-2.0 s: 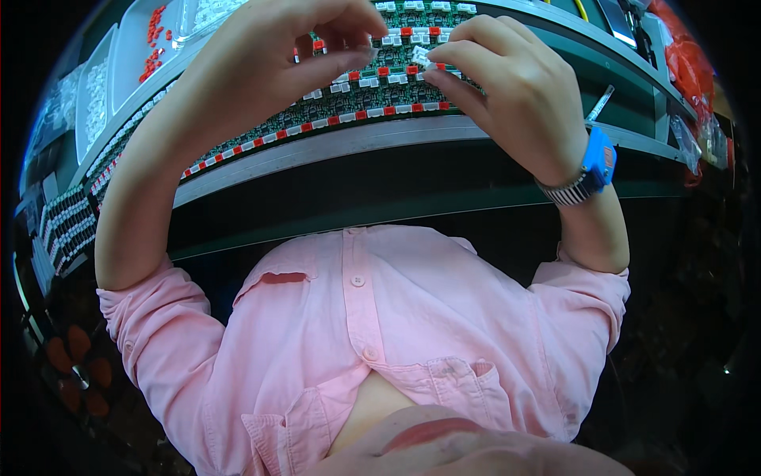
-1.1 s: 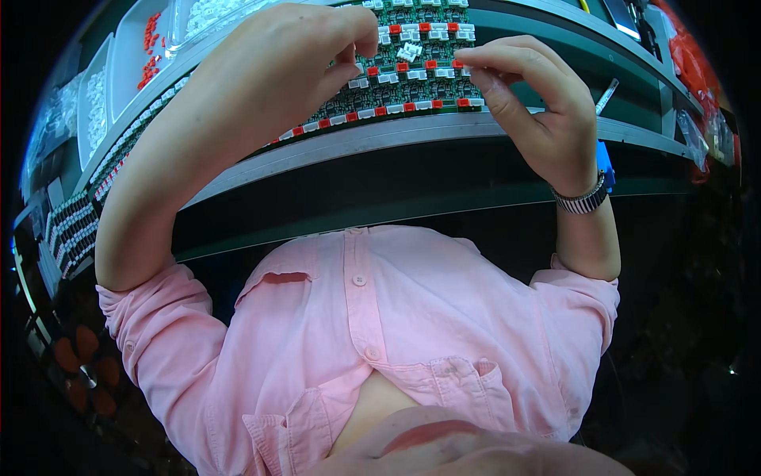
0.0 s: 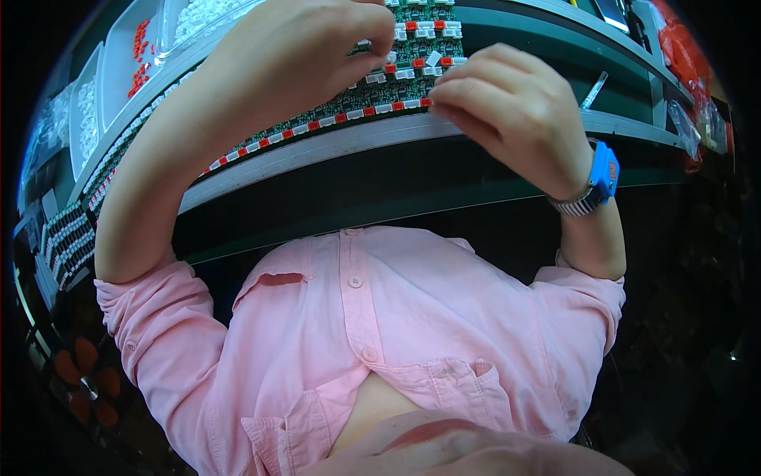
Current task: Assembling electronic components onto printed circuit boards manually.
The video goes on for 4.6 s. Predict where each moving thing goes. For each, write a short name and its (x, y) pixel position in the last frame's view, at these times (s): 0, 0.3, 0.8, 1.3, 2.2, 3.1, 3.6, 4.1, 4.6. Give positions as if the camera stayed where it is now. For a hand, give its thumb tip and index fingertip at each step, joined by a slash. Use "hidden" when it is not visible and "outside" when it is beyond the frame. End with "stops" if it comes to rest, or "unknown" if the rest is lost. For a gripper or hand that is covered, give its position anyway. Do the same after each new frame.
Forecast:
left hand: (371, 55)/(369, 55) (356, 53)/(370, 48) (367, 56)/(383, 48) (375, 67)/(370, 64) (370, 51)/(370, 43) (111, 106)/(110, 103) (106, 114)/(104, 112) (98, 111)/(97, 110) (218, 161)/(218, 135)
right hand: (438, 91)/(416, 74) (444, 68)/(439, 49) (454, 59)/(447, 49) (447, 59)/(431, 44) (437, 49)/(426, 42) (476, 72)/(470, 63) (436, 81)/(428, 68) (412, 95)/(401, 83) (321, 166)/(286, 150)

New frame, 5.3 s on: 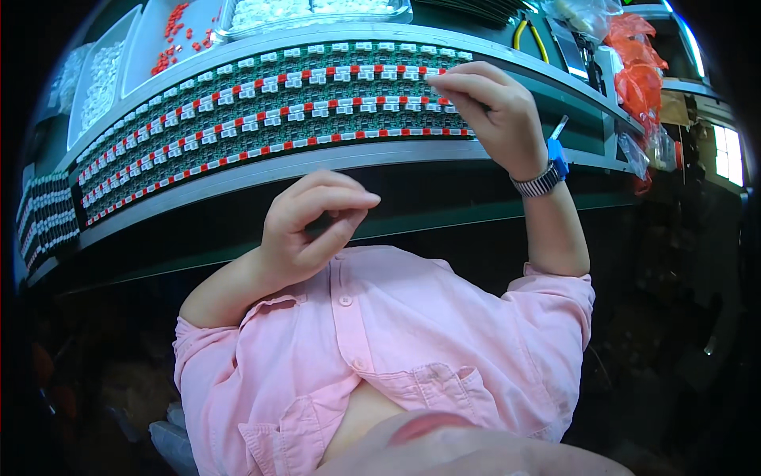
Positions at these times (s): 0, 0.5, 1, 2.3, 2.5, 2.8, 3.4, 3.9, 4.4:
green circuit panel with red and white connectors: (376, 93) (376, 93) (376, 93) (416, 76) (399, 74) (363, 81) (371, 79) (375, 77) (379, 76)
green circuit panel with red and white connectors: (204, 124) (204, 124) (204, 124) (224, 121) (273, 98) hidden hidden hidden hidden
right hand: (444, 90)/(438, 73) (435, 92)/(423, 78) (444, 101)/(432, 85) (497, 88)/(481, 86) (492, 83)/(475, 80) (479, 83)/(458, 80) (478, 81)/(465, 74) unknown

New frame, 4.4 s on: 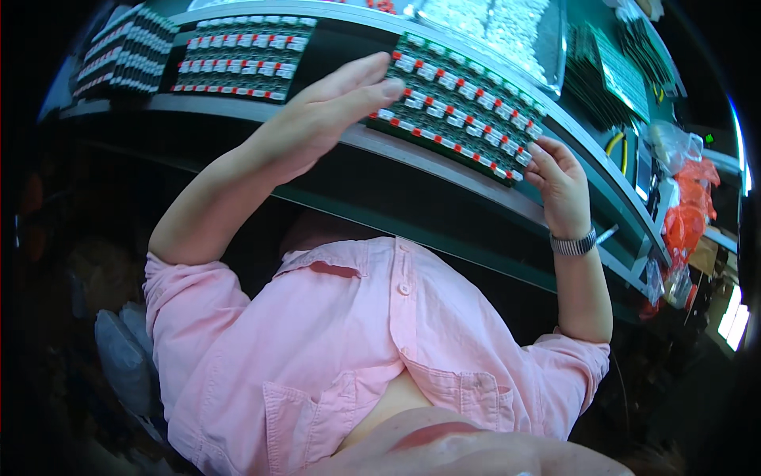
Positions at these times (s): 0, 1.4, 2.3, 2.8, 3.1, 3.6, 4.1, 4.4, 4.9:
green circuit panel with red and white connectors: (461, 109) (378, 89) (405, 89) outside (195, 25) (199, 33) (196, 34) (197, 36) (202, 37)
left hand: (390, 86)/(387, 64) (211, 67)/(292, 47) (350, 67)/(310, 51) unknown
right hand: (535, 147)/(531, 141) (478, 128)/(476, 113) (499, 123)/(488, 109) outside outside (246, 22)/(274, 13) (242, 22)/(267, 14) (246, 22)/(269, 18) (269, 50)/(246, 34)

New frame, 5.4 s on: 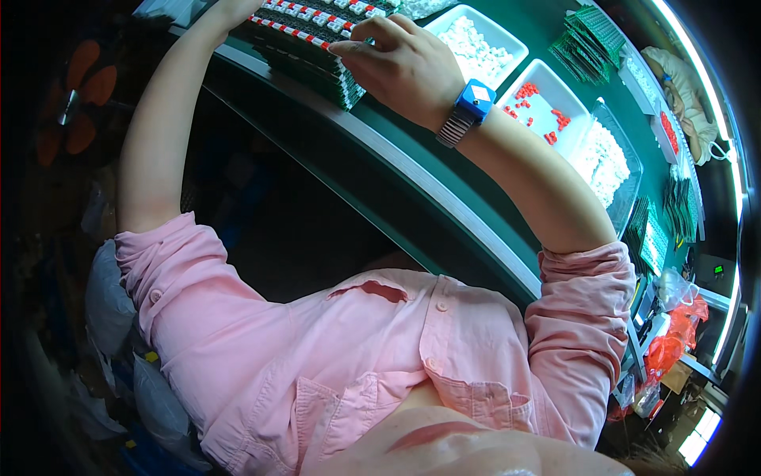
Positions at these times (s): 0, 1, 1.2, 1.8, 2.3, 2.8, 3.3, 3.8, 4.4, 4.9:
bare green circuit panel: hidden hidden hidden (643, 231) (645, 215) (645, 275) (641, 291) (658, 232) (586, 285) (542, 247)
bunch of bare green circuit panels: hidden hidden hidden (641, 232) (642, 217) (644, 275) (639, 292) (656, 231) (581, 287) (497, 258)
glossy bare green circuit panel: (654, 244) (654, 244) (654, 244) (654, 244) (655, 229) (657, 289) (655, 302) (646, 256) (653, 245) (653, 245)
right hand: (350, 63)/(330, 41) (397, 72)/(382, 50) (485, 154)/(484, 139) (553, 315)/(561, 311) (558, 317)/(568, 312) (626, 320)/(627, 302) (651, 311)/(655, 286) (648, 270)/(644, 256) (619, 282)/(609, 264) (587, 277)/(581, 267)

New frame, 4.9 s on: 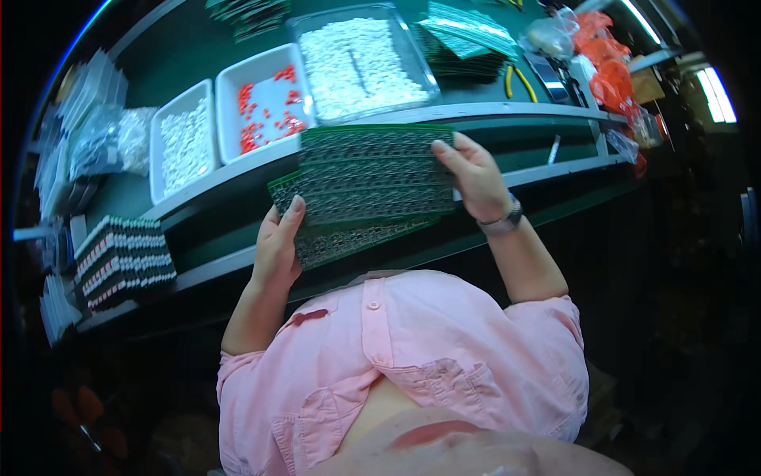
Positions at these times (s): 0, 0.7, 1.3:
bunch of bare green circuit panels: (347, 233) (236, 178) (241, 174)
left hand: (289, 202)/(301, 191) (192, 222)/(200, 207) (193, 217)/(200, 203)
right hand: (439, 143)/(425, 141) (420, 141)/(409, 141) (419, 140)/(408, 142)

